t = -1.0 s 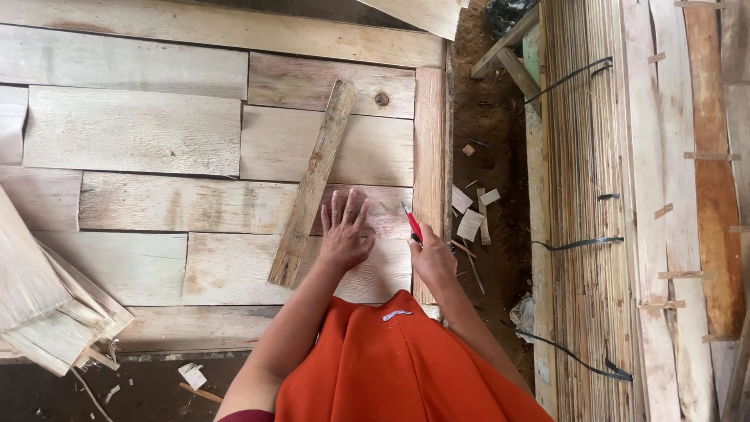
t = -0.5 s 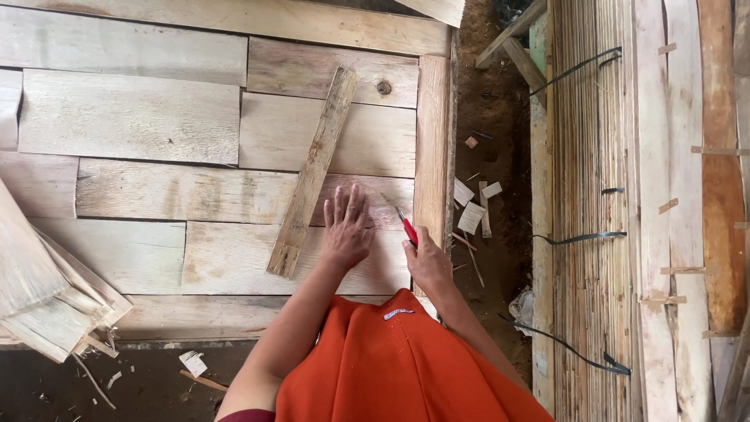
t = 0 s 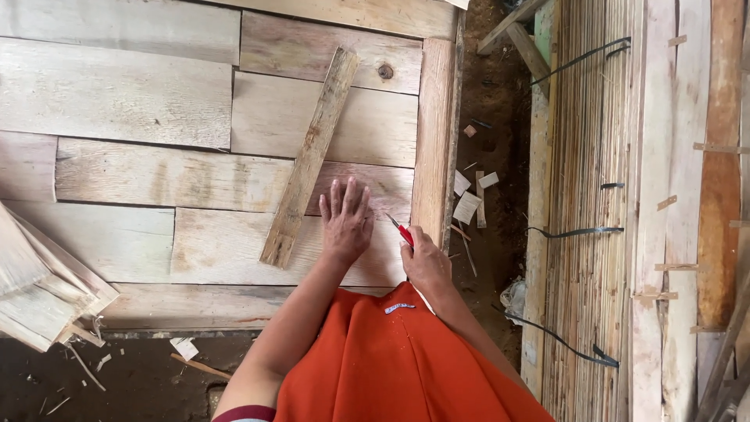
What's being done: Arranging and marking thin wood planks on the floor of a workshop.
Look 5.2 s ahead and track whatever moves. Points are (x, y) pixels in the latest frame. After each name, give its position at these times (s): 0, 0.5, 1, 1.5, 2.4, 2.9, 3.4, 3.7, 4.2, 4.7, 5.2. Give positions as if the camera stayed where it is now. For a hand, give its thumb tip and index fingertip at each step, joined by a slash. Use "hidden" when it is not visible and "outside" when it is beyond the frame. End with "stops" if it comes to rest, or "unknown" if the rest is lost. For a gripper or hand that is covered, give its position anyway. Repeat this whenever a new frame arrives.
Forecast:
red utility knife: (404, 233) (400, 247) (399, 247) (399, 230) (383, 234) (383, 234) (383, 234) (383, 234) (383, 234) (383, 234) hidden
narrow wooden straightedge slat: (311, 157) (311, 157) (311, 157) (311, 157) (269, 124) outside outside outside outside (70, 178) (244, 180)
bundle of thin veneer planks: (29, 267) (29, 267) (29, 267) (29, 267) (29, 267) (29, 267) outside outside outside outside (156, 175)
left hand: (373, 222)/(368, 191) (363, 238)/(364, 215) (365, 243)/(364, 217) (330, 224)/(325, 200) (298, 230)/(248, 206) (5, 267)/outside outside outside outside (95, 253)/(105, 222) (275, 246)/(262, 221)
right hand: (403, 245)/(407, 235) (407, 258)/(403, 251) (408, 258)/(401, 252) (395, 250)/(400, 233) (299, 228)/(304, 208) outside/(4, 246) outside/(29, 223) outside/(23, 229) outside (111, 268)/(140, 211) (288, 266)/(327, 175)

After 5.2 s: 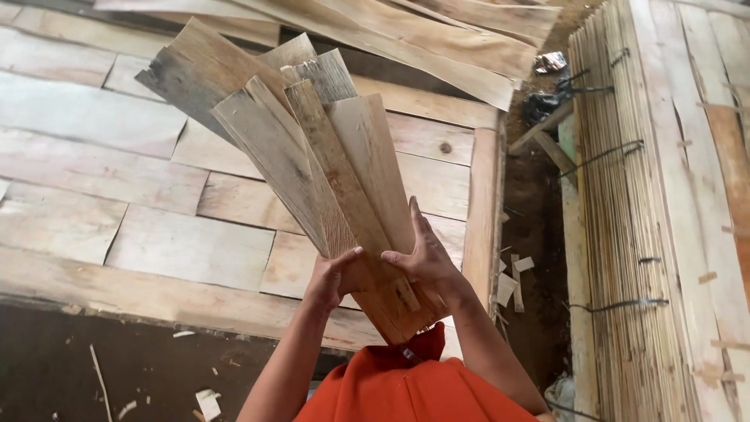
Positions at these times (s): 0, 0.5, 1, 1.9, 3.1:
narrow wooden straightedge slat: (349, 197) (339, 193) (445, 202) (385, 268) (418, 160)
bundle of thin veneer planks: (316, 170) (299, 172) (400, 186) (342, 265) (384, 169)
left hand: (363, 250)/(350, 236) (389, 253)/(366, 245) (501, 244)/(470, 240) (424, 302)/(401, 298) (471, 167)/(451, 183)
right hand: (379, 258)/(413, 195) (392, 297)/(398, 261) (516, 287)/(516, 263) (436, 259)/(434, 251) (462, 171)/(450, 146)

